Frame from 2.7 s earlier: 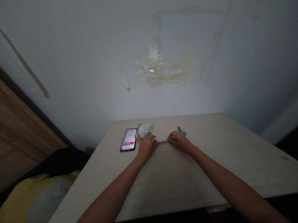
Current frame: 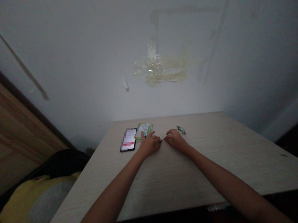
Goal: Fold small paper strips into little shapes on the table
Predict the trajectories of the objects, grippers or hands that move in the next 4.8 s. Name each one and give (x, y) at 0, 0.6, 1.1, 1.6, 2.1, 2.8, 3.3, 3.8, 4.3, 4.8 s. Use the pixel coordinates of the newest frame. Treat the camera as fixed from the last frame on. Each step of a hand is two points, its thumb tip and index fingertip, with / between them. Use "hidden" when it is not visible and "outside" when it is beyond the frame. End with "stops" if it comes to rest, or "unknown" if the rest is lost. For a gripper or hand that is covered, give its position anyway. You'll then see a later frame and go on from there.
right hand: (166, 140)/(164, 140) (167, 139)/(165, 138) (166, 141)/(163, 140) (166, 140)/(164, 139) (165, 137)/(164, 135) (167, 138)/(165, 137) (166, 141)/(163, 141) (167, 144)/(164, 144) (166, 149)/(164, 150) (168, 142)/(165, 143)

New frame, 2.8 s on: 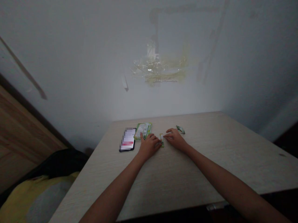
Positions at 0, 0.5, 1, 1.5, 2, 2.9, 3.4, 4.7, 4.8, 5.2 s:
right hand: (166, 138)/(164, 137) (166, 141)/(163, 141) (166, 143)/(163, 144) (166, 149)/(164, 150) (167, 142)/(165, 143) (168, 147)/(165, 149) (168, 148)/(165, 150) (166, 140)/(163, 139) (166, 139)/(163, 138) (165, 136)/(163, 134)

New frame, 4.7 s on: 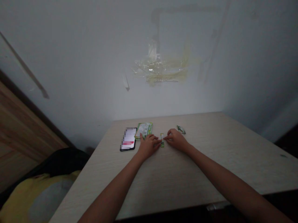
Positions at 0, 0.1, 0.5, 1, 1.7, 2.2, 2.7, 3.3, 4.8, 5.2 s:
right hand: (167, 140)/(164, 139) (167, 139)/(164, 137) (165, 136)/(164, 133) (166, 139)/(163, 136) (166, 141)/(164, 142) (166, 145)/(165, 147) (166, 148)/(165, 150) (167, 139)/(166, 139) (164, 140)/(164, 139) (164, 140)/(163, 138)

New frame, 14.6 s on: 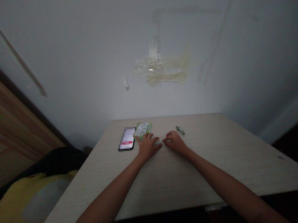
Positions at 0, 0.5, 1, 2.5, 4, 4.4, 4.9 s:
left hand: (161, 145)/(159, 139) (160, 144)/(158, 139) (160, 144)/(157, 140) (157, 141)/(157, 142) stops

